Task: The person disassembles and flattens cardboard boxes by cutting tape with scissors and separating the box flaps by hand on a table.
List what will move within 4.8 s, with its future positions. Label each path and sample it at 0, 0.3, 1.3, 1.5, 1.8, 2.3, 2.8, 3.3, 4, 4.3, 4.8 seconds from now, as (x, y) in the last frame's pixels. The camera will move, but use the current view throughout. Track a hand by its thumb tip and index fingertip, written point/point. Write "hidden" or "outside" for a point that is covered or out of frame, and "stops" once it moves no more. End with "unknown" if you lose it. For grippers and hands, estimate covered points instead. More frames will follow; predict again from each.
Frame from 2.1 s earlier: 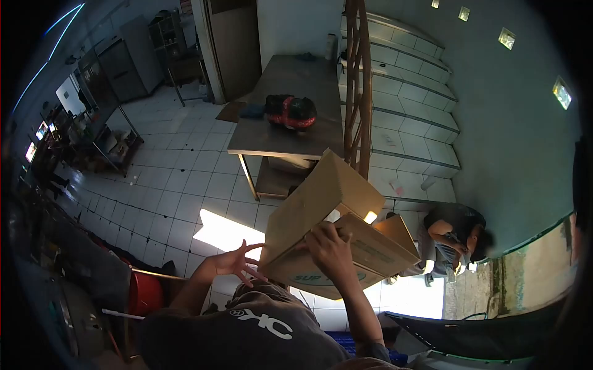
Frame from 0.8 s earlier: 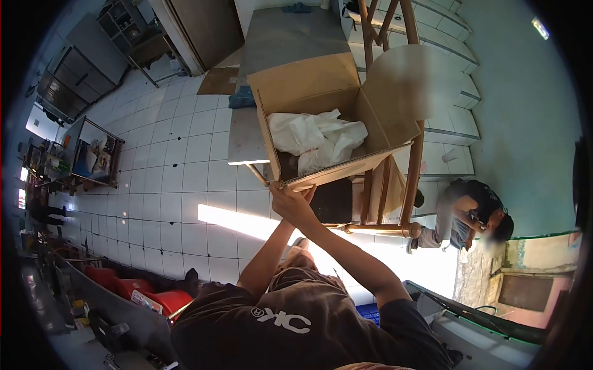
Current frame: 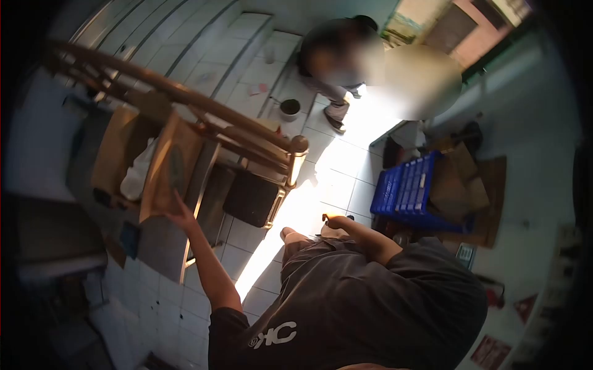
cardboard box with white paper inside: (148, 165) (136, 151) (142, 154) stops
empty cardboard box: (456, 183) (461, 181) (474, 177) (478, 177) (483, 172) (464, 173) (444, 174) (412, 158) (363, 201) (318, 265) (253, 282)
left hand: (160, 210)/(164, 194) (156, 178)/(166, 157) (340, 193)/(342, 195) (362, 188)/(366, 193) (416, 180)/(416, 189) (424, 182)/(421, 188) (396, 186)/(393, 183) (386, 167)/(383, 161) (332, 265)/(318, 260) (287, 340)/(273, 327) (227, 353)/(219, 335)
right hand: (327, 224)/(324, 221) (386, 235)/(383, 233) (452, 180)/(456, 174) (457, 185)/(462, 178) (458, 192)/(462, 180) (436, 207)/(439, 191) (442, 189)/(446, 182) (441, 185)/(448, 181) (400, 211)/(404, 207) (360, 250)/(360, 241) (328, 277)/(326, 277)

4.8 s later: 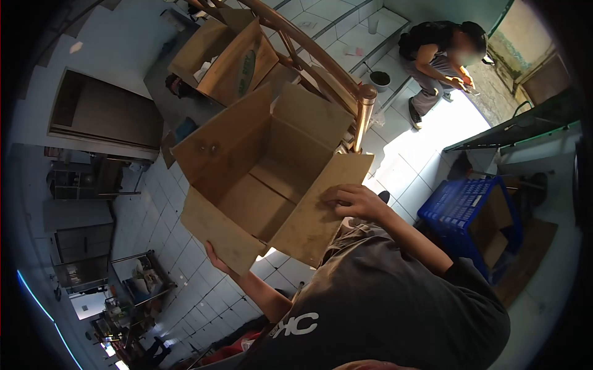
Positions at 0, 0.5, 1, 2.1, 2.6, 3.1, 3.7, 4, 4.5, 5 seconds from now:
empty cardboard box: (269, 180) (249, 91) (266, 94) (249, 81) stops
empty cardboard box with taped bottom: (491, 227) (491, 227) (491, 227) (491, 227) (494, 225) (506, 225) (553, 207) (554, 168) (469, 167) (464, 190)
left hand: (206, 243)/(211, 224) (211, 174)/(226, 156) (240, 149)/(247, 137) (289, 160)/(295, 155) (385, 185)/(388, 181) (407, 175)/(408, 178) (445, 138)/(447, 136) (461, 111)/(456, 101) (397, 145)/(364, 139) (376, 194)/(379, 203)
right hand: (339, 211)/(337, 208) (271, 133)/(259, 117) (266, 133)/(262, 130) (438, 279)/(441, 276) (473, 234)/(473, 233) (509, 251)/(512, 245) (562, 233)/(567, 230) (535, 192)/(537, 194) (463, 205)/(467, 203) (452, 233)/(451, 232)

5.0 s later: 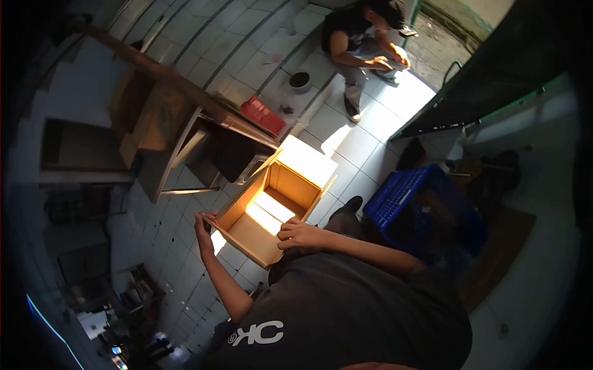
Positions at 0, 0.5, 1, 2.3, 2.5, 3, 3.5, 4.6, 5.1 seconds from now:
empty cardboard box with taped bottom: (273, 205) (195, 272) (205, 281) (259, 235) (256, 235) (253, 228) (248, 226) (249, 222) (245, 230)
dark apron: hidden hidden hidden (401, 224) (416, 230) (456, 248) (487, 244) (490, 269) (446, 209)
left hand: (195, 213)/(211, 219) (181, 307)/(190, 302) (191, 300)/(199, 301) (209, 270)/(216, 277) (206, 263)/(212, 271) (207, 242)/(212, 250) (206, 243)/(210, 251) (206, 235)/(210, 243) (207, 243)/(212, 251)
right hand: (293, 248)/(285, 248) (233, 269)/(230, 269) (225, 264)/(225, 262) (400, 225)/(401, 226) (428, 225)/(424, 228) (502, 244)/(503, 246) (534, 271)/(532, 272) unknown

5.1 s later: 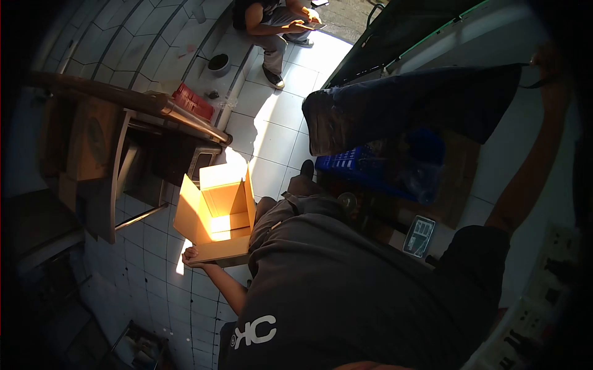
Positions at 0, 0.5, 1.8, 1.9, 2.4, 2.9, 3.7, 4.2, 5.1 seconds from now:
empty cardboard box with taped bottom: (218, 217) (224, 210) (193, 283) (182, 299) (102, 330) (121, 333) outside outside outside
dark apron: (412, 109) (353, 106) hidden hidden hidden hidden hidden hidden hidden
left hand: (183, 252)/(192, 258) (192, 259)/(202, 262) (195, 321)/(205, 316) (184, 329)/(193, 324) (125, 367)/(127, 361) outside outside outside outside

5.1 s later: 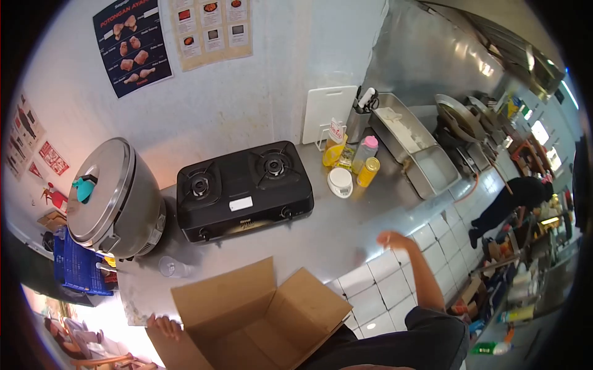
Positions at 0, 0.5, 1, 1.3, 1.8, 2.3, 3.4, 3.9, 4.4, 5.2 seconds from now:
empty cardboard box with taped bottom: (255, 324) (270, 338) (290, 364) outside outside outside hidden hidden hidden hidden
black and grey scissors: (372, 102) (375, 95) (349, 84) (318, 72) outside hidden hidden hidden hidden hidden
left hand: (150, 314)/(162, 332) (173, 343)/(196, 353) outside outside unknown
right hand: (380, 245)/(377, 242) (370, 98)/(373, 102) (378, 64)/(379, 63) (332, 56)/(331, 62) outside outside/(264, 367) unknown

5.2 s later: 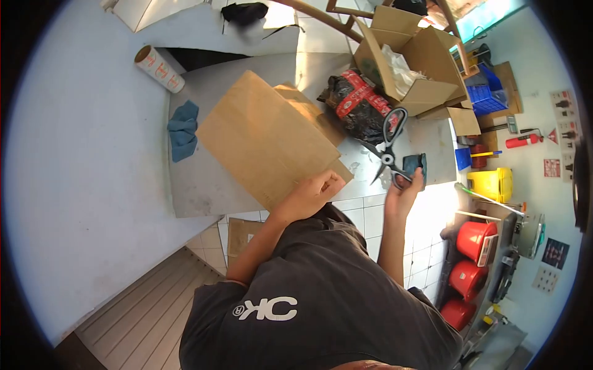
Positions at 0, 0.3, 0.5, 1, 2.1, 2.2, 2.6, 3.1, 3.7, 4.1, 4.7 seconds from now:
empty cardboard box with taped bottom: (269, 139) (269, 139) (269, 139) (269, 139) (285, 133) (289, 129) (289, 129) (289, 129) (289, 129) (289, 129) (286, 141)
black and grey scissors: (387, 158) (369, 162) (366, 164) (369, 163) (359, 183) (357, 178) (360, 176) (349, 180) (354, 167) (364, 185) (354, 187)
left hand: (341, 184)/(340, 184) (356, 169)/(354, 158) (365, 172)/(362, 168) (360, 160)/(355, 159) (332, 135)/(338, 125) (337, 128)/(342, 119) (336, 126)/(340, 118) (336, 135)/(340, 122) (336, 146)/(343, 127) (326, 129)/(329, 108) (243, 119)/(225, 109)
right hand: (419, 170)/(416, 170) (401, 169)/(392, 177) (391, 175)/(389, 184) (390, 187)/(404, 170) (349, 196)/(368, 174) (346, 191)/(365, 171) (349, 190)/(368, 170) (338, 194)/(362, 173) (340, 180)/(365, 160) (356, 193)/(373, 180) (343, 191)/(354, 174)

